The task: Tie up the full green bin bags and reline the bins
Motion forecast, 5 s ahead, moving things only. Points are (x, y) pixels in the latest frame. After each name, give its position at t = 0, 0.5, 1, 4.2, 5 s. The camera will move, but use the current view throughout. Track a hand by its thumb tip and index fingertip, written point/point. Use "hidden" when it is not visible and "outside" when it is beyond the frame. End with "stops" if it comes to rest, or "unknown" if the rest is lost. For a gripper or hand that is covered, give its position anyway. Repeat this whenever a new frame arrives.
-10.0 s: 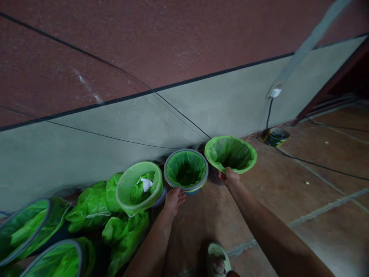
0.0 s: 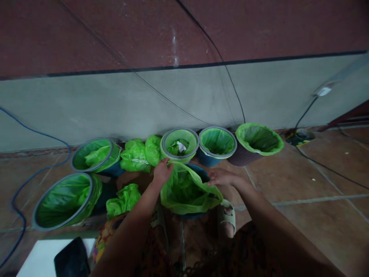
full green drawstring bin bag: (188, 190) (188, 190) (190, 186) (193, 182) (196, 190)

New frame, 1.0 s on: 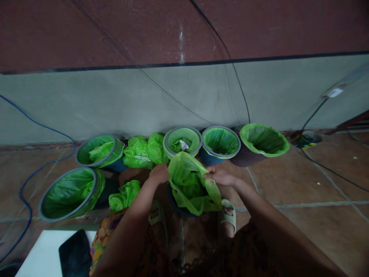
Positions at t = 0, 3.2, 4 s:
full green drawstring bin bag: (193, 184) (195, 181) (199, 189)
left hand: (168, 176)/(167, 179) (175, 159)/(175, 162) (205, 154)/(207, 156)
right hand: (203, 178)/(207, 182) (217, 178)/(215, 173) (195, 169)/(193, 165)

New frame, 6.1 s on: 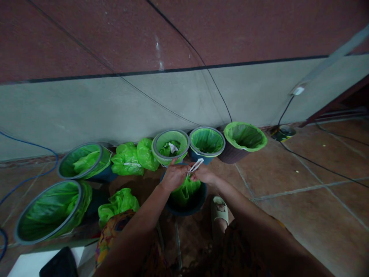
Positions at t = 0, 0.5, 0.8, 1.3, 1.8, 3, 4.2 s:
left hand: (187, 172)/(192, 174) (188, 173)/(191, 175) (186, 171)/(191, 172) (177, 167)/(179, 172) (192, 174)/(190, 173) (183, 172)/(187, 170) (186, 175)/(187, 175)
right hand: (188, 173)/(186, 172) (191, 176)/(188, 175) (192, 170)/(192, 173) (197, 171)/(201, 176) (188, 168)/(197, 174) (190, 175)/(191, 179) (193, 173)/(193, 177)

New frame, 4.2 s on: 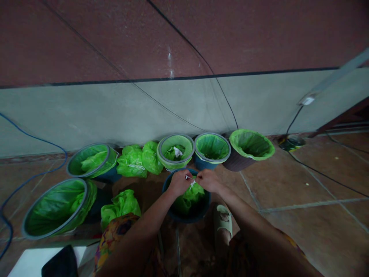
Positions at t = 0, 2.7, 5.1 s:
full green drawstring bin bag: (189, 195) (183, 192) (92, 179)
left hand: (191, 180)/(192, 180) (184, 170)/(185, 171) (135, 156)/(140, 150)
right hand: (198, 179)/(198, 183) (186, 177)/(182, 176) unknown

